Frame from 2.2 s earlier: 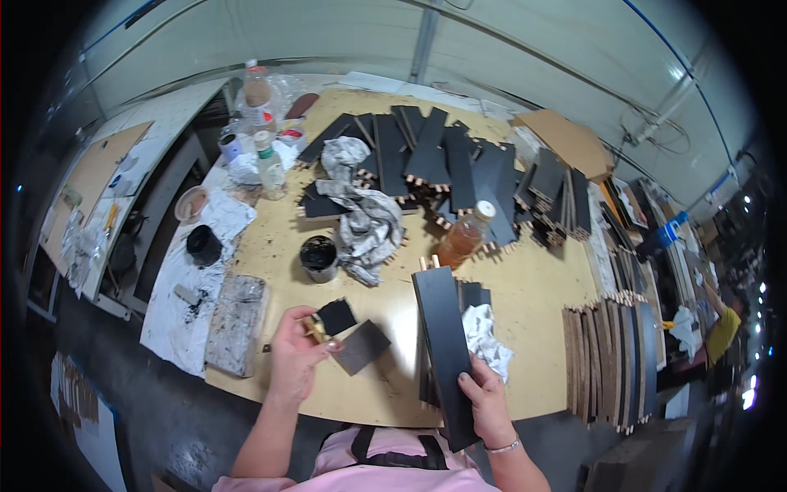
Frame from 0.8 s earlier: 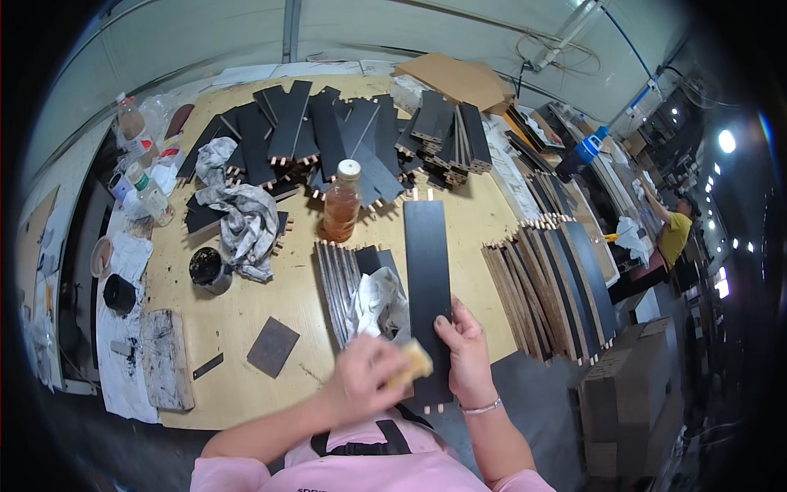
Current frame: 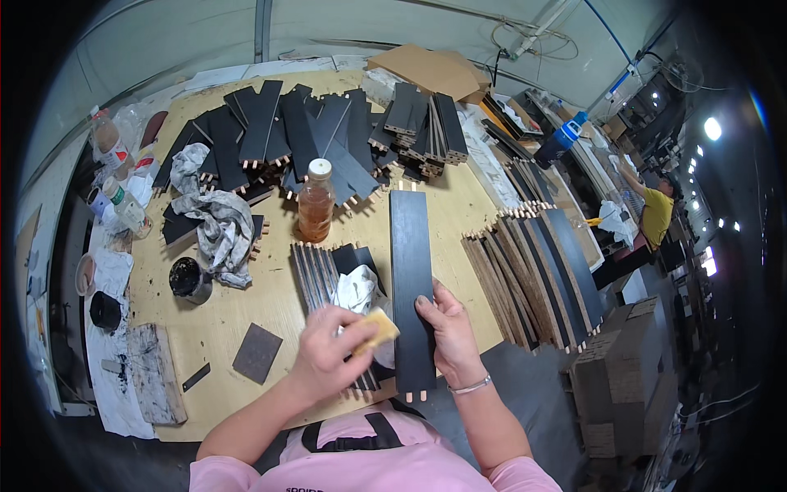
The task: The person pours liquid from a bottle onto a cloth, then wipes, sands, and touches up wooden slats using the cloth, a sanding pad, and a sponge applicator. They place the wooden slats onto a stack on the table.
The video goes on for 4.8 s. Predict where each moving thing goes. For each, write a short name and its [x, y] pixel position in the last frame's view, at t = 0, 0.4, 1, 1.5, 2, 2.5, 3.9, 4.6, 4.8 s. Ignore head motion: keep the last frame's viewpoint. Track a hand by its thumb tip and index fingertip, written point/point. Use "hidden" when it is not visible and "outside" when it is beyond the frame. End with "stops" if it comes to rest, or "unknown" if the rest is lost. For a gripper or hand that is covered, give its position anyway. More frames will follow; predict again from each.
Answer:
yellow sponge applicator with black face: [376, 331] [398, 372] [325, 241] [434, 379] [375, 279] [304, 233] [355, 268] [142, 349] [142, 368]
black wooden slat with dowels: [412, 290] [409, 294] [388, 329] [410, 314] [399, 349] [390, 366] [405, 337] [399, 347] [397, 332]
left hand: [373, 359]/[377, 344] [387, 389]/[398, 375] [321, 261]/[319, 240] [425, 395]/[434, 375] [371, 301]/[368, 279] [301, 251]/[296, 231] [353, 291]/[347, 267] [127, 352]/[137, 354] [124, 370]/[131, 377]
right hand: [414, 302]/[412, 278] [413, 304]/[408, 283] [400, 347]/[392, 322] [412, 324]/[382, 323] [398, 343]/[371, 364] [397, 383]/[368, 381] [420, 345]/[418, 321] [411, 346]/[402, 324] [406, 331]/[398, 310]

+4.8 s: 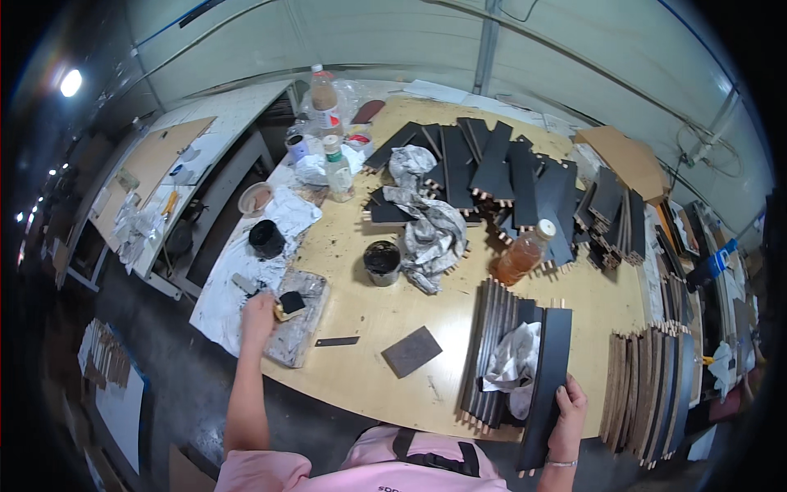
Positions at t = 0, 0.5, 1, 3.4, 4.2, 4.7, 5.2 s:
black wooden slat with dowels: [547, 389] [594, 395] [628, 390] [569, 378] [626, 355] [618, 371] [587, 378]
white cloth: [515, 363] [536, 361] [602, 400] [586, 428] [538, 355] [550, 331] [588, 278]
left hand: [269, 296]/[271, 305] [539, 401]/[552, 358] [571, 426]/[596, 426] [591, 437]/[604, 424] [554, 358]/[559, 351] [555, 353]/[565, 328] [584, 289]/[593, 272]
right hand: [556, 391]/[557, 371] [587, 398]/[586, 383] [608, 392]/[611, 380] [563, 403]/[576, 397] [608, 392]/[580, 386] [599, 385]/[586, 387] [573, 394]/[565, 404]

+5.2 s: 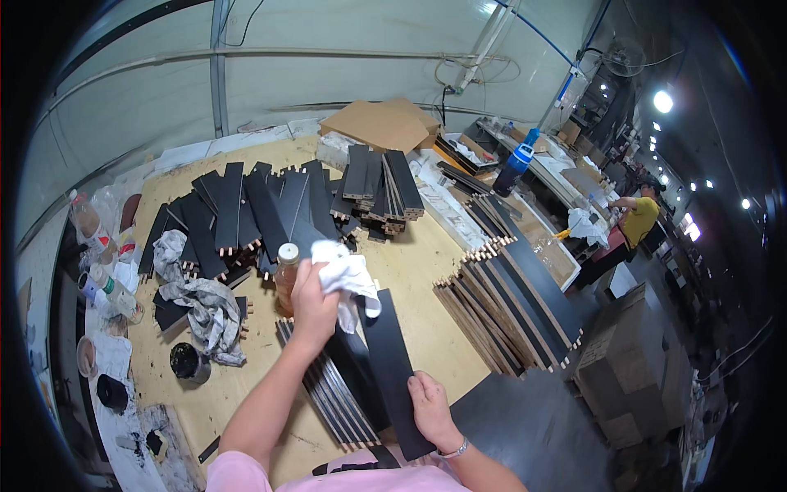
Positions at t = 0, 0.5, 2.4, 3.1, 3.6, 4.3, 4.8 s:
black wooden slat with dowels: [392, 373] [404, 365] [422, 374] [525, 296] [527, 303] stops
white cloth: [346, 278] [393, 353] [361, 395] [386, 391] [407, 388] [427, 386] [414, 382]
left hand: [343, 293]/[341, 274] [387, 367]/[402, 355] [344, 358]/[359, 363] [367, 390]/[379, 398] [406, 420]/[404, 396] [403, 425]/[400, 411] [348, 352]/[353, 362]
right hand: [407, 379]/[409, 390] [412, 375]/[410, 383] [444, 401]/[455, 367] [532, 305]/[541, 289] [404, 377]/[396, 367] [450, 355]/[437, 350] [514, 328]/[517, 319]

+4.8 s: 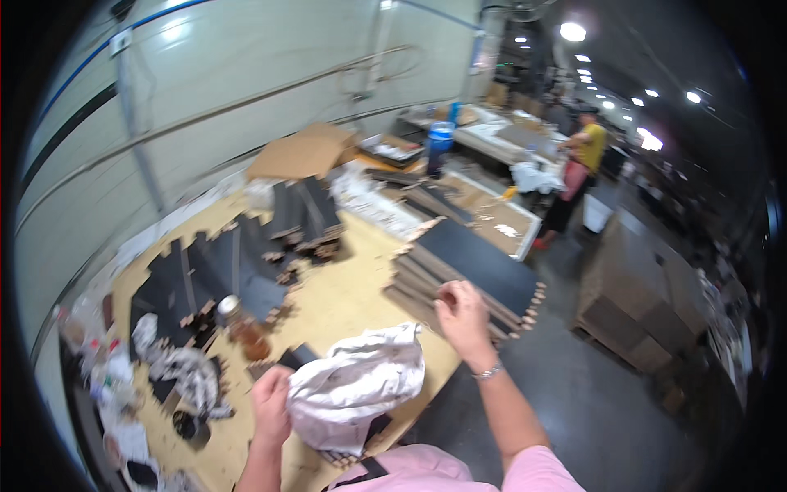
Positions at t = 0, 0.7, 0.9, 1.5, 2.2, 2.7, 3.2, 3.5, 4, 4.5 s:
white cloth: [355, 386] [320, 393] [327, 368] [338, 371] [309, 390] [293, 395] [287, 416] [284, 401] [263, 381] [280, 386]
white-capped bottle of amber liquid: [245, 330] [245, 330] [245, 330] [245, 330] [245, 330] [245, 330] [245, 330] [237, 322] [267, 345] [292, 359]
left hand: [286, 376]/[294, 383] [302, 371]/[297, 364] [325, 409]/[322, 395] [301, 391]/[310, 382] [290, 409]/[285, 376] [269, 400]/[262, 380] [270, 405]/[270, 397] [269, 396]/[266, 385] [245, 376]/[246, 367] [254, 380]/[262, 370]
right hand: [441, 306]/[441, 296] [329, 370]/[323, 364] [347, 328]/[339, 327] [365, 334]/[345, 316] [305, 372]/[307, 375] [275, 395]/[280, 395] [268, 353]/[276, 310] [237, 342]/[244, 309] [287, 367]/[272, 328] [320, 363]/[298, 341]

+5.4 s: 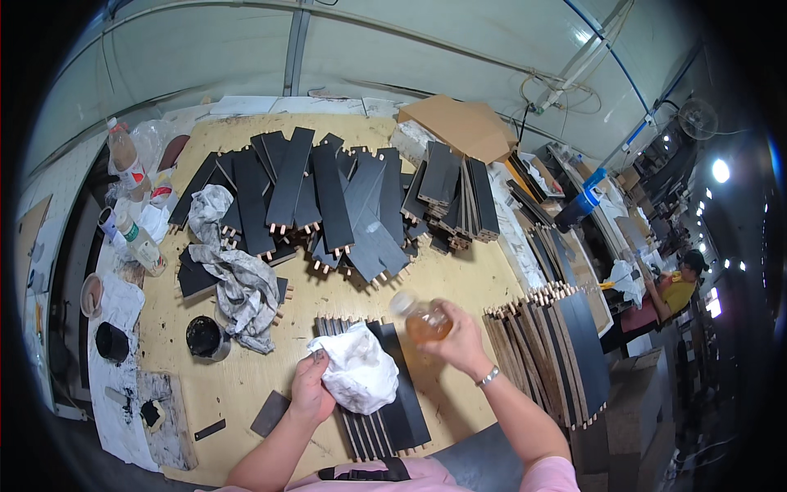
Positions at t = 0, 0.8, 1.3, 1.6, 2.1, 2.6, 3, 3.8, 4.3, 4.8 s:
white cloth: [358, 368] [307, 360] [367, 382] [410, 356] [379, 326] [339, 287] [450, 397] [397, 406] [439, 397] [386, 378]
white-capped bottle of amber liquid: [423, 319] [444, 270] stops
black wooden slat with dowels: [405, 391] [390, 383] [423, 385] [429, 401] [426, 394] [414, 395] [459, 371] [471, 369] [438, 371] [434, 396]
left hand: [323, 351]/[343, 343] [260, 350]/[280, 337] [357, 404]/[361, 378] [409, 385]/[430, 373] [383, 345]/[396, 322] [335, 284]/[344, 268] [432, 424]/[459, 414] [378, 426]/[411, 420] [423, 424]/[452, 418] [388, 354]/[387, 337]
right hand: [421, 346]/[429, 313] [391, 405]/[405, 401] [429, 400]/[418, 396] [443, 405]/[416, 409] [443, 404]/[412, 412] [442, 414]/[414, 418] [470, 380]/[444, 376] [476, 370]/[454, 372] [459, 386]/[432, 383] [465, 417]/[425, 421]

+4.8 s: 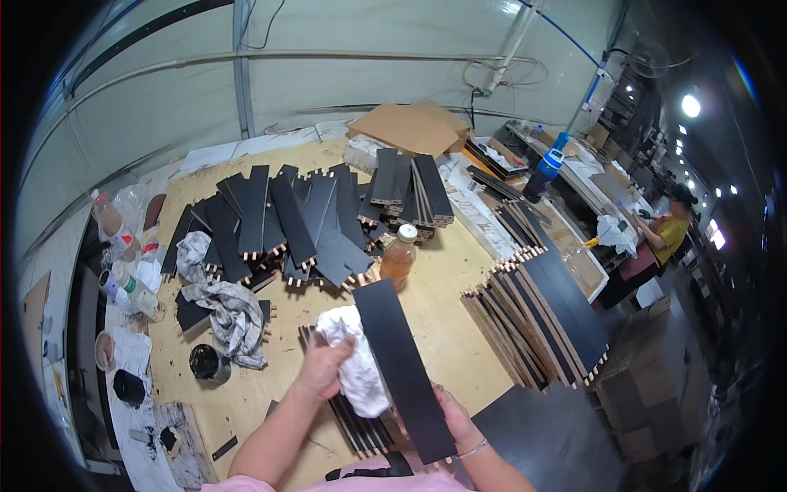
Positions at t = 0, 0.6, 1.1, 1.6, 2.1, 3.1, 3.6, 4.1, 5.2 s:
white cloth: [354, 358] [363, 361] [430, 401] [411, 353] [441, 386] [389, 391] [353, 293] [333, 291] [375, 354]
black wooden slat with dowels: [402, 369] [413, 363] [458, 335] [408, 357] [448, 342] [467, 359] [413, 389] [404, 380] [409, 414]
left hand: [351, 336]/[348, 322] [356, 342]/[357, 334] [413, 429]/[444, 422] [411, 367]/[424, 348] [418, 393]/[439, 385] [378, 416]/[398, 407] [345, 296]/[358, 278] [329, 293]/[329, 271] [399, 366]/[393, 358]
right hand: [439, 385]/[402, 395] [426, 390]/[413, 373] [476, 342]/[445, 343] [429, 364]/[404, 364] [446, 349]/[434, 347] [472, 352]/[451, 350] [429, 393]/[407, 394] [420, 397]/[406, 392] [402, 408]/[376, 407]

